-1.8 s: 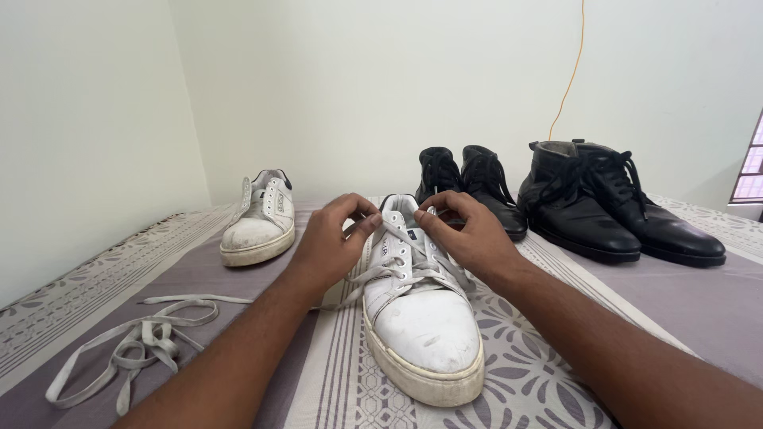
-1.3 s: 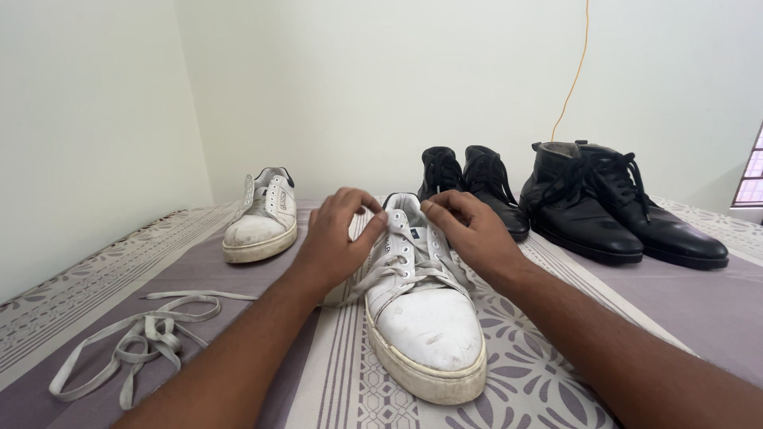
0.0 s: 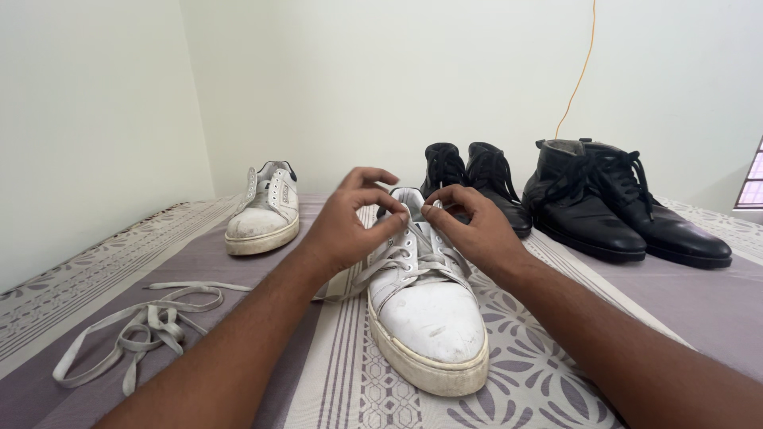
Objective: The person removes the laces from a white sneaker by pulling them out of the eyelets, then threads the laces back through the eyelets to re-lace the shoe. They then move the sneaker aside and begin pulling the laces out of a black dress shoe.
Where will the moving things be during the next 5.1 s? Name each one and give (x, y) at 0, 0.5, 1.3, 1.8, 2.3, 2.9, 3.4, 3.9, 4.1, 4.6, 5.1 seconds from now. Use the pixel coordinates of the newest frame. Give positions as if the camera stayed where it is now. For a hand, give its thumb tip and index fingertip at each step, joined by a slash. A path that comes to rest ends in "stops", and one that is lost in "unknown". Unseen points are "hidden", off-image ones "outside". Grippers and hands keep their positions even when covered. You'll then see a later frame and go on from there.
off-white flat shoelace: (415, 256) (408, 251) (418, 265) (419, 266) (416, 265) (408, 255) (404, 253) (419, 266) (419, 267) (415, 265) (395, 267)
left hand: (403, 223)/(400, 218) (373, 211)/(370, 206) (411, 233)/(411, 224) (423, 244)/(408, 232) (421, 247)/(404, 238) (389, 222)/(375, 216) (375, 219)/(358, 216) (434, 251)/(419, 236) (433, 251)/(419, 239) (415, 234)/(399, 231) (382, 217)/(365, 218)
right hand: (426, 212)/(428, 207) (454, 180)/(427, 207) (478, 171)/(448, 215) (432, 208)/(435, 201) (425, 211)/(436, 206) (428, 213)/(435, 208) (423, 208)/(433, 204) (440, 199)/(432, 206) (432, 205)/(433, 203) (428, 208)/(434, 207) (430, 207)/(429, 209)

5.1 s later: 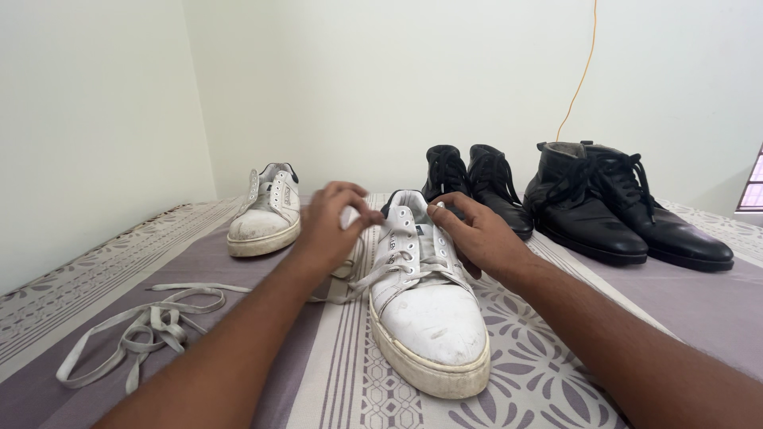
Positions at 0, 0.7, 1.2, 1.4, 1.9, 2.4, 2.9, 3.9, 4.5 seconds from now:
off-white flat shoelace: (396, 269) (408, 272) (408, 272) (408, 272) (415, 270) stops
left hand: (383, 219)/(366, 220) (395, 207)/(402, 187) (410, 216)/(414, 214) (417, 224)/(410, 216) (411, 222)/(404, 213) stops
right hand: (431, 210)/(430, 212) (428, 211)/(439, 204) (421, 224)/(443, 208) (417, 234)/(435, 209) (427, 249)/(422, 254) (419, 260)/(422, 260) (433, 241)/(442, 249) (445, 233)/(442, 234) (428, 259)/(425, 257)

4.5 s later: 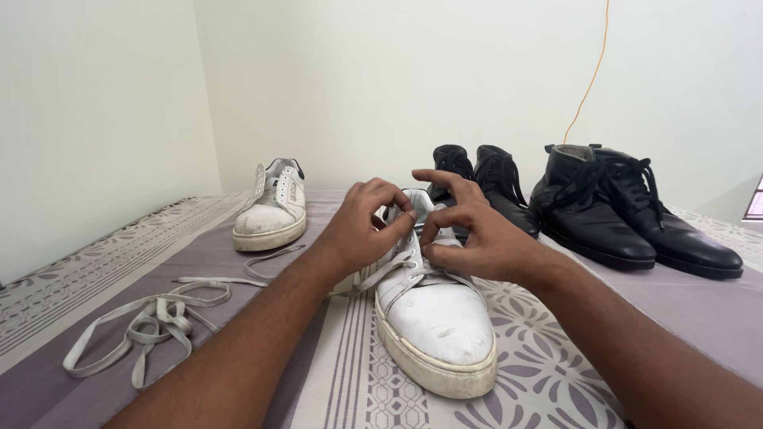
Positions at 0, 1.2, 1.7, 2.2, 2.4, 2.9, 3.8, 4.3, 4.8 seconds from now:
right hand: (433, 258)/(430, 257) (475, 216)/(470, 229) (434, 263)/(425, 255) (440, 251)/(439, 249) (438, 239)/(443, 238) (456, 206)/(468, 223) (430, 258)/(427, 257) (436, 248)/(435, 249) (454, 221)/(464, 226)

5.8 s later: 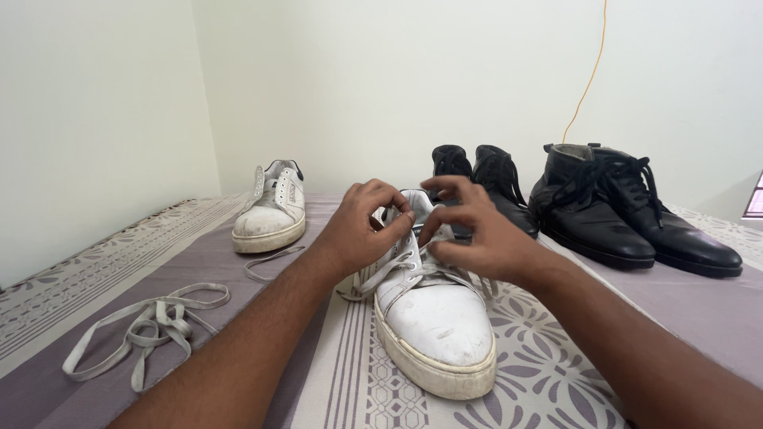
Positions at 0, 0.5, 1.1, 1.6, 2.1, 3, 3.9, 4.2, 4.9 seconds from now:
right hand: (439, 258)/(431, 251) (436, 247)/(437, 245) (449, 221)/(454, 228) (463, 205)/(474, 228) (441, 249)/(431, 243) (449, 235)/(454, 234) (450, 229)/(441, 211) (432, 262)/(424, 257) (455, 223)/(453, 220)

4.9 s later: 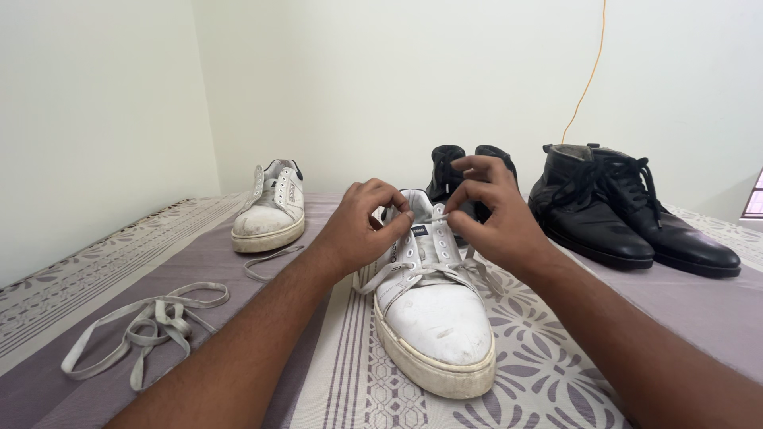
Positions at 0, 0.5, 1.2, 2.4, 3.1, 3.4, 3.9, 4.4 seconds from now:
right hand: (454, 223)/(453, 220) (451, 218)/(452, 213) (434, 261)/(435, 265) (462, 248)/(467, 258) (432, 270)/(426, 267) (435, 263)/(435, 263) (446, 250)/(450, 252) (470, 243)/(487, 244)

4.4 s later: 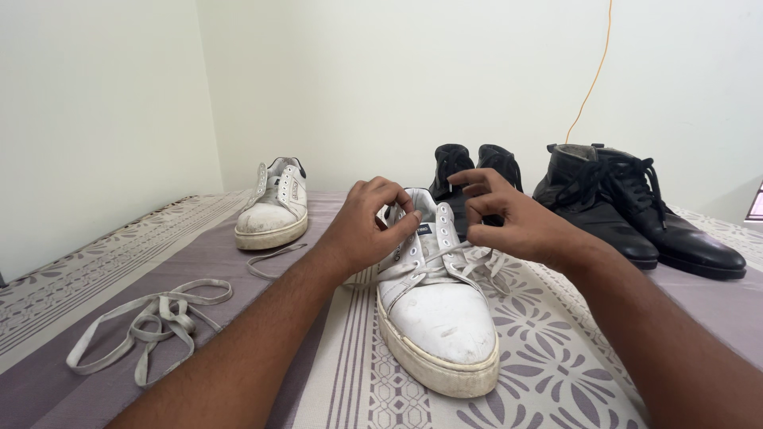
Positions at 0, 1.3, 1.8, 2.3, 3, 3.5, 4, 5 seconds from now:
right hand: (473, 242)/(490, 243) (447, 256)/(444, 253) (459, 233)/(467, 237) (461, 221)/(477, 237) (441, 265)/(437, 263) (449, 249)/(449, 247) (460, 222)/(467, 227) (444, 262)/(433, 257)

